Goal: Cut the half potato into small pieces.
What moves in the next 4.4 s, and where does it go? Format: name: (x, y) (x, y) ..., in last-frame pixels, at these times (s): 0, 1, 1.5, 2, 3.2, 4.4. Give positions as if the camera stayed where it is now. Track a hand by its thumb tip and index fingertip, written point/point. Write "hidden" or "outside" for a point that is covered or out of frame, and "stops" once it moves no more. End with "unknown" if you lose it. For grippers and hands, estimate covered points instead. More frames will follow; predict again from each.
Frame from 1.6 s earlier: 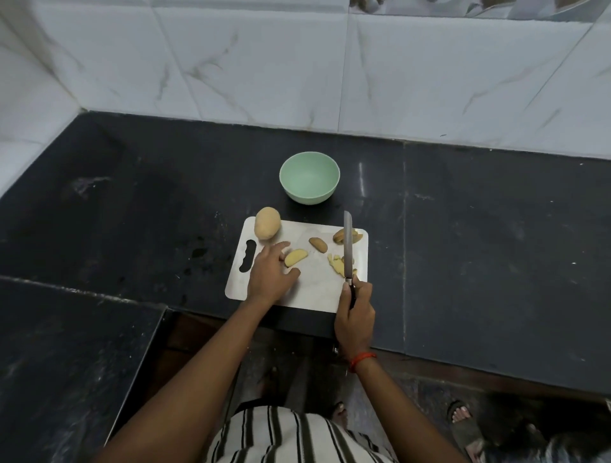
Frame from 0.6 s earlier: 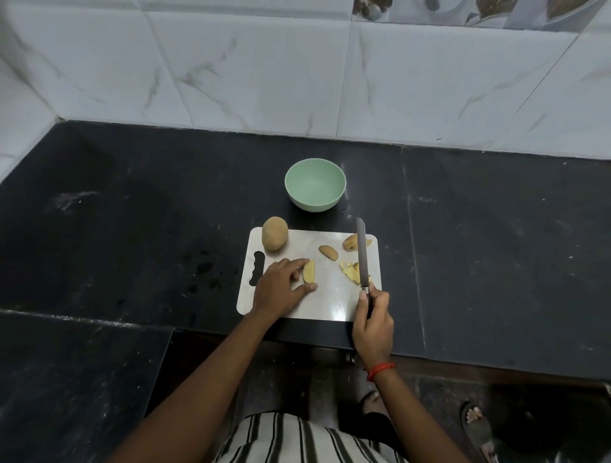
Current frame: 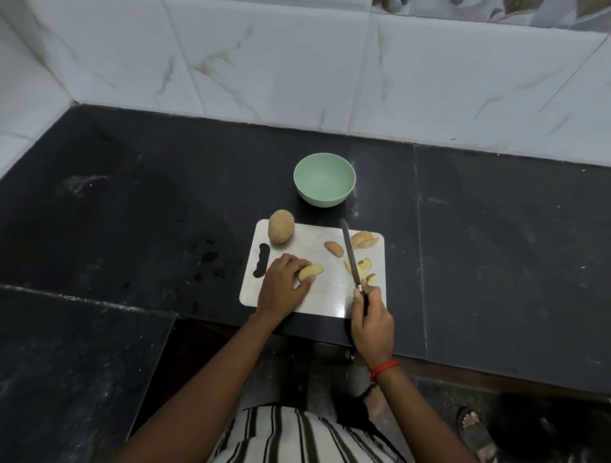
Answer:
kitchen knife with black handle: (352, 263) (320, 267) (322, 276) (337, 309) (316, 268) (318, 268)
right hand: (358, 292)/(359, 292) (331, 295)/(333, 299) (334, 306)/(334, 303) (347, 347)/(350, 348) (327, 299)/(327, 293) (330, 298)/(332, 302)

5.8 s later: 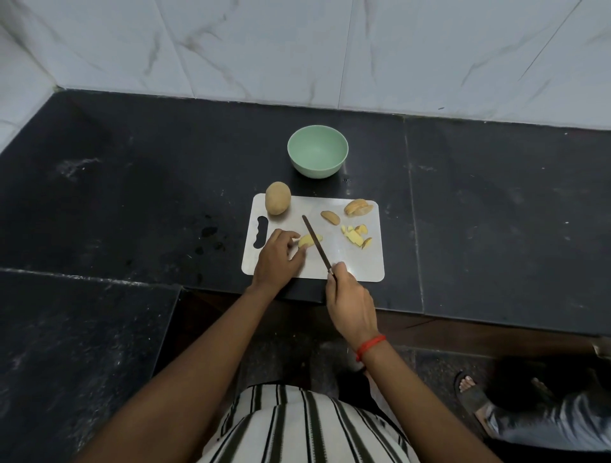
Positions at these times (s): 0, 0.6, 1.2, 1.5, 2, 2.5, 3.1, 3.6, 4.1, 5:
kitchen knife with black handle: (320, 248) (309, 243) (312, 253) (328, 283) (307, 246) (304, 243) (328, 278) (336, 238) stops
left hand: (304, 245)/(299, 238) (301, 247)/(295, 252) (301, 247)/(296, 251) (301, 248)/(294, 253) (299, 249)/(294, 253) (298, 250)/(295, 253) (302, 250)/(295, 250) (294, 254)/(320, 228) (313, 252)/(318, 232) (311, 253)/(313, 221)
right hand: (332, 275)/(334, 282) (321, 270)/(322, 274) (324, 283)/(325, 278) (340, 311)/(344, 315) (317, 270)/(321, 274) (315, 275)/(316, 268) (339, 311)/(342, 313) (344, 263)/(346, 268) stops

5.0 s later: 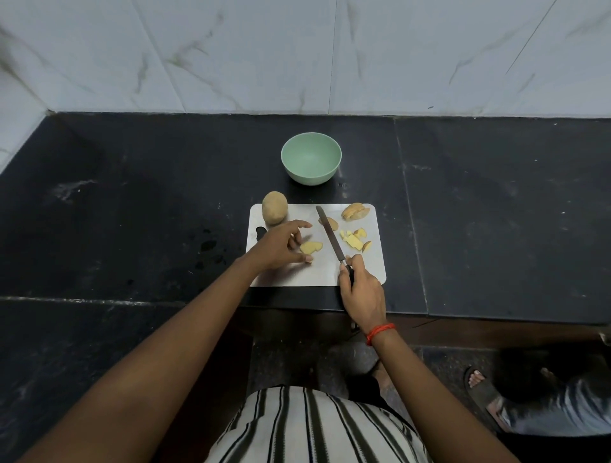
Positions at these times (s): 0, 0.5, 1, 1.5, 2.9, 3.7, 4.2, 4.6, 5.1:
kitchen knife with black handle: (335, 243) (331, 240) (323, 219) (314, 214) (316, 229) (312, 237) (313, 244) (332, 284) (347, 235)
left hand: (312, 261)/(311, 228) (308, 266)/(309, 232) (300, 261)/(309, 239) (316, 256)/(310, 242) (311, 262)/(299, 243) (309, 255)/(309, 247) (307, 253)/(310, 248) (308, 254)/(310, 247) (317, 252)/(309, 230)
right hand: (344, 266)/(347, 271) (339, 263)/(342, 266) (323, 249)/(331, 242) (318, 242)/(323, 233) (318, 263)/(324, 251) (320, 265)/(321, 264) (326, 279)/(322, 267) (344, 321)/(345, 312) (357, 261)/(359, 265)

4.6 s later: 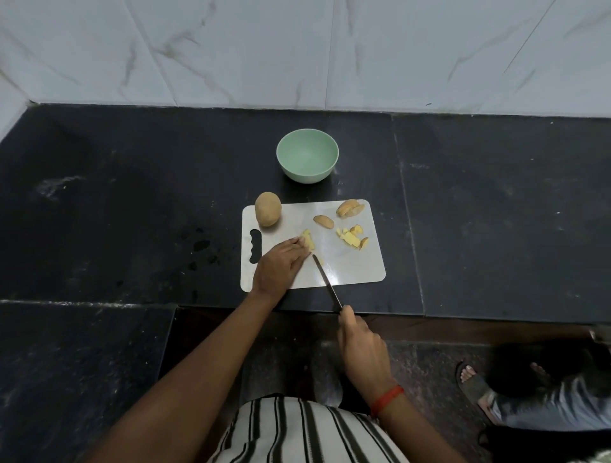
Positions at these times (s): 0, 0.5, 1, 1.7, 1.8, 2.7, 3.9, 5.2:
kitchen knife with black handle: (329, 285) (344, 235) (352, 229) (358, 229) (358, 228) (348, 235) (340, 225) (320, 237)
yellow potato slice: (307, 240) (307, 241) (312, 249) (345, 244) (345, 244) hidden hidden hidden
brown-skinned potato wedge: (324, 221) (324, 221) (324, 221) (324, 221) (326, 221) (316, 253) (306, 252) (312, 246)
left hand: (305, 254)/(306, 247) (313, 253)/(305, 230) (305, 247)/(307, 233) (327, 239)/(334, 221) (318, 228)/(328, 212) (302, 258)/(307, 240) (311, 255)/(305, 242) (314, 247)/(310, 246)
right hand: (341, 323)/(343, 314) (355, 262)/(357, 266) (359, 260)/(364, 267) (363, 259)/(367, 266) (363, 258)/(367, 266) (356, 263)/(359, 268) (348, 252)/(349, 255) (332, 258)/(335, 263)

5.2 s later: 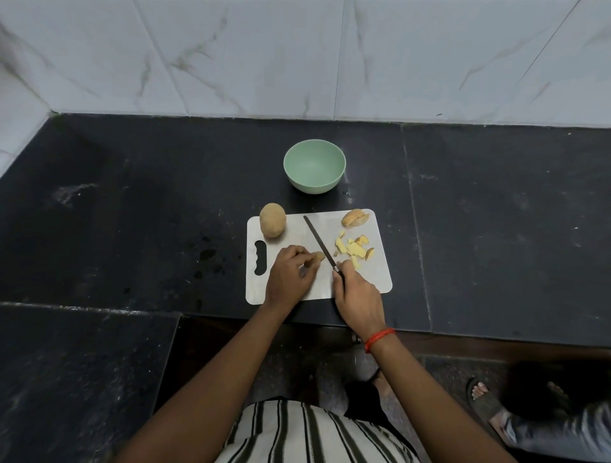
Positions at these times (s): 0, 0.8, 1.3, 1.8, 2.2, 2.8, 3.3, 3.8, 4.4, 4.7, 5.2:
kitchen knife with black handle: (325, 249) (319, 246) (320, 251) (336, 272) (317, 251) (329, 276) (319, 250) (309, 247) (334, 280) (312, 254) (308, 250)
left hand: (319, 259)/(314, 257) (316, 259)/(311, 269) (316, 258)/(311, 268) (317, 258)/(310, 268) (314, 260)/(311, 268) (313, 260)/(309, 267) (313, 261)/(310, 260) (312, 259)/(304, 269) (310, 262)/(303, 267) (311, 261)/(307, 261) (307, 262)/(301, 271)
right hand: (336, 271)/(339, 276) (329, 275)/(331, 271) (334, 279)/(334, 274) (345, 303)/(348, 309) (328, 277)/(330, 278) (340, 310)/(341, 305) (329, 277)/(332, 282) (322, 277)/(321, 254) (342, 314)/(345, 318) (324, 281)/(327, 287) (320, 282)/(319, 267)

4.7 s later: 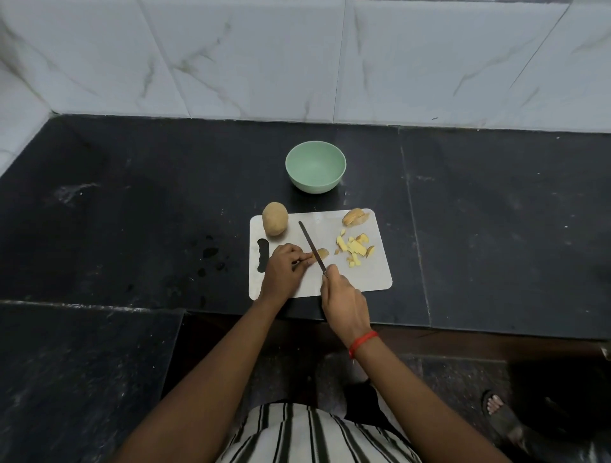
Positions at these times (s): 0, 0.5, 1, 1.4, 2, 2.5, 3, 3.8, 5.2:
kitchen knife with black handle: (315, 251) (311, 247) (315, 253) (342, 269) (347, 233) (346, 233) (346, 233) (345, 233) (329, 245)
left hand: (313, 258)/(309, 258) (310, 259)/(303, 268) (310, 259)/(303, 268) (309, 260)/(305, 264) (305, 257)/(327, 250) (322, 261)/(327, 245) (320, 268)/(327, 245) (317, 253)/(321, 243) (318, 252)/(319, 237)
right hand: (327, 277)/(329, 283) (323, 278)/(322, 264) (327, 285)/(325, 277) (348, 301)/(350, 308) (352, 262)/(354, 264) (350, 261)/(353, 264) (350, 262)/(353, 265) (350, 261)/(353, 263) (337, 270)/(339, 274)

